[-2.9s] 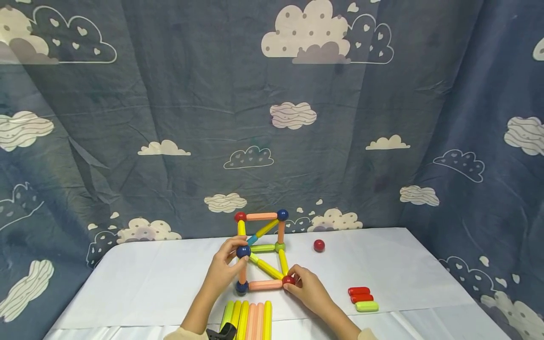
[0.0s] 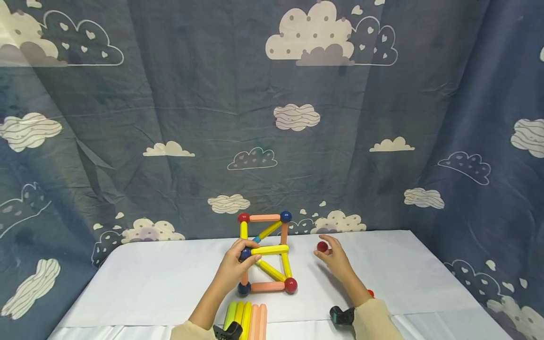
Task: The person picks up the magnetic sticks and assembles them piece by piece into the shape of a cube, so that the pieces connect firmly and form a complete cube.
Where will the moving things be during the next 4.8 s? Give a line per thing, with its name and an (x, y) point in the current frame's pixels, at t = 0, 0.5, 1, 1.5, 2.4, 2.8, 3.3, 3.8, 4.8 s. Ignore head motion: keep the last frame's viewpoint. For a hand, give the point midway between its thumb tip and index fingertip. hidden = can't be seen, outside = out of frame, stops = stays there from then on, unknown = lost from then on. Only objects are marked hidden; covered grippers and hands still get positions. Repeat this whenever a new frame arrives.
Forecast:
red magnetic ball: (322, 246) (318, 246) (297, 246) stops
long pink magnetic stick: (263, 322) (263, 322) (263, 322) (263, 322) (263, 322) (264, 316) (291, 276) (292, 268) (293, 265)
left hand: (268, 250) (268, 250) (267, 249) (267, 250) (267, 250) (267, 250) (267, 250) (266, 250) (242, 273)
right hand: (323, 242) (322, 243) (303, 244) (306, 247) (271, 317) (271, 309) (295, 269) (298, 262) (342, 272)

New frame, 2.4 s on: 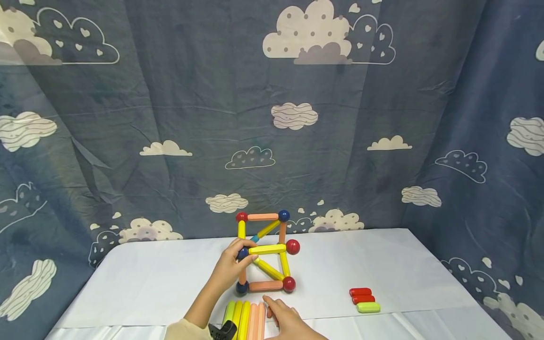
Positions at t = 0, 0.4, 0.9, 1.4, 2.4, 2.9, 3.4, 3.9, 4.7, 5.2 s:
long pink magnetic stick: (261, 321) (263, 315) (289, 275) (290, 267) stops
long lime green magnetic stick: (229, 314) (229, 314) (229, 314) (229, 314) (229, 314) (233, 320) (248, 322) (246, 295) (259, 274) (264, 271)
short red magnetic stick: (360, 292) (360, 292) (360, 292) (360, 292) (360, 292) (358, 292) (358, 296) (344, 282) (278, 278) (279, 278)
left hand: (265, 249) (265, 249) (265, 249) (264, 250) (240, 272) (247, 312) (264, 319) (258, 281) (265, 269) (270, 267)
right hand: (269, 316) (269, 308) (294, 267) (296, 261) (340, 271) (365, 289) (361, 295) (345, 280) (284, 279) (282, 277)

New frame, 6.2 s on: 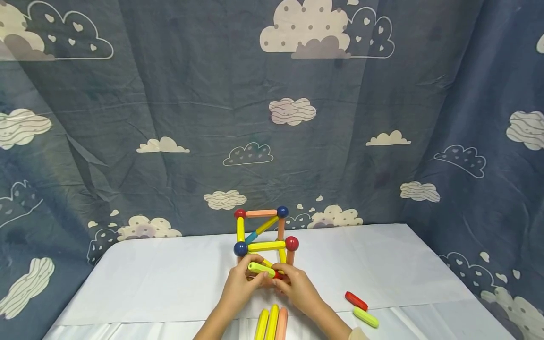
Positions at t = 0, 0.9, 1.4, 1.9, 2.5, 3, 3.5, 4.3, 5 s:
long yellow magnetic stick: (267, 246) (267, 246) (267, 246) (266, 246) (266, 246) (266, 246) (266, 246) (247, 240) (242, 237)
red magnetic ball: (292, 244) (291, 243) (291, 243) (291, 242) (291, 243) (291, 243) (291, 243) (265, 252) (265, 252)
long pink magnetic stick: (290, 259) (291, 257) (291, 257) (291, 256) (291, 262) (291, 262) (291, 263) (267, 271) (267, 271)
long lime green magnetic stick: (262, 270) (260, 262) (261, 262) (260, 261) (260, 262) (260, 262) (261, 262) (243, 250) (237, 244)
short red magnetic stick: (279, 276) (278, 270) (278, 270) (277, 271) (280, 274) (280, 274) (280, 274) (256, 271) (255, 269)
left hand: (274, 265) (258, 249) (256, 249) (256, 249) (265, 291) (277, 318) (251, 250) (239, 225) (279, 250)
right hand: (278, 273) (274, 267) (274, 268) (276, 266) (320, 271) (308, 255) (298, 247) (274, 255) (297, 222)

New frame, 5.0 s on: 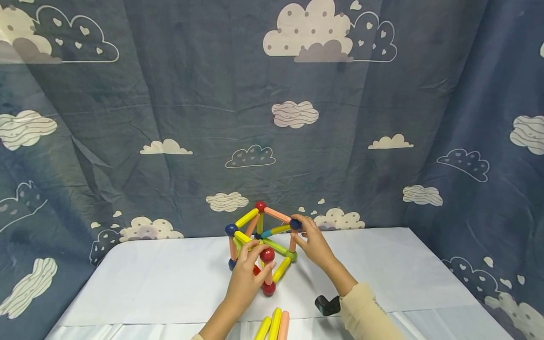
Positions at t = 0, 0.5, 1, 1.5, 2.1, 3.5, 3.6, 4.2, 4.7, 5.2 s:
red magnetic ball: (267, 254) (253, 251) (242, 249) stops
long pink magnetic stick: (269, 274) (255, 272) (244, 267) (243, 269) (244, 269) (243, 269) (243, 268) (243, 263) stops
long lime green magnetic stick: (239, 246) (236, 236) (253, 239) hidden hidden hidden hidden hidden hidden hidden
short red magnetic stick: (257, 271) (246, 263) hidden hidden hidden hidden hidden hidden hidden hidden
long pink magnetic stick: (284, 326) (284, 326) (284, 326) (284, 326) (283, 330) (267, 247) stops
long yellow magnetic stick: (264, 329) (264, 329) (264, 329) (264, 329) (264, 329) (264, 329) (264, 329) (261, 329) (252, 321) (253, 283)
short lime green magnetic stick: (368, 322) (368, 322) (368, 322) (368, 322) (368, 322) hidden hidden (367, 320) (357, 318) (301, 287)
left hand: (281, 253) (266, 249) (253, 245) (253, 245) (253, 246) (250, 247) (247, 251) (277, 326) (268, 310) (259, 276)
right hand: (299, 224) (301, 234) (300, 247) (294, 300) (293, 322) (285, 248) (295, 251) (359, 316) (355, 316) (305, 286)

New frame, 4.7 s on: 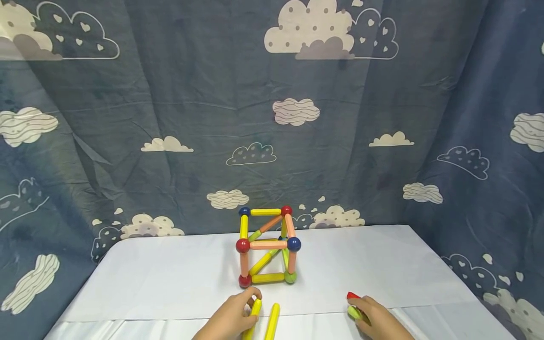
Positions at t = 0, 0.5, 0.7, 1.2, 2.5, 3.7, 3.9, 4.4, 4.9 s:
long yellow magnetic stick: (253, 317) (254, 280) (256, 275) (262, 271) (265, 269) (263, 260) stops
short lime green magnetic stick: (357, 314) (302, 284) (288, 274) (282, 273) stops
left hand: (269, 307) (260, 273) (259, 271) (264, 267) (276, 265) (258, 245) (257, 246) (252, 254) (282, 307)
right hand: (355, 312) (306, 282) (292, 274) (284, 272) (278, 271) (276, 263) (277, 262) (289, 267) (344, 282)

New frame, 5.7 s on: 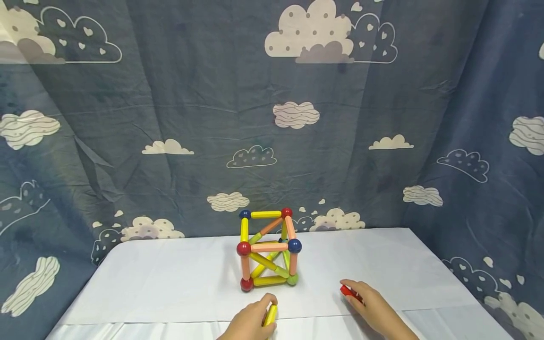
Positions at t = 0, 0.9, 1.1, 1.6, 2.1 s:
long yellow magnetic stick: (270, 316) (252, 214) (255, 211) (261, 213) (258, 217)
short red magnetic stick: (350, 294) (287, 224) (284, 227) (280, 231) (282, 237)
left hand: (286, 314) (255, 204) (258, 201) (264, 203) (254, 210)
right hand: (348, 290) (292, 224) (288, 226) (283, 228) (270, 218)

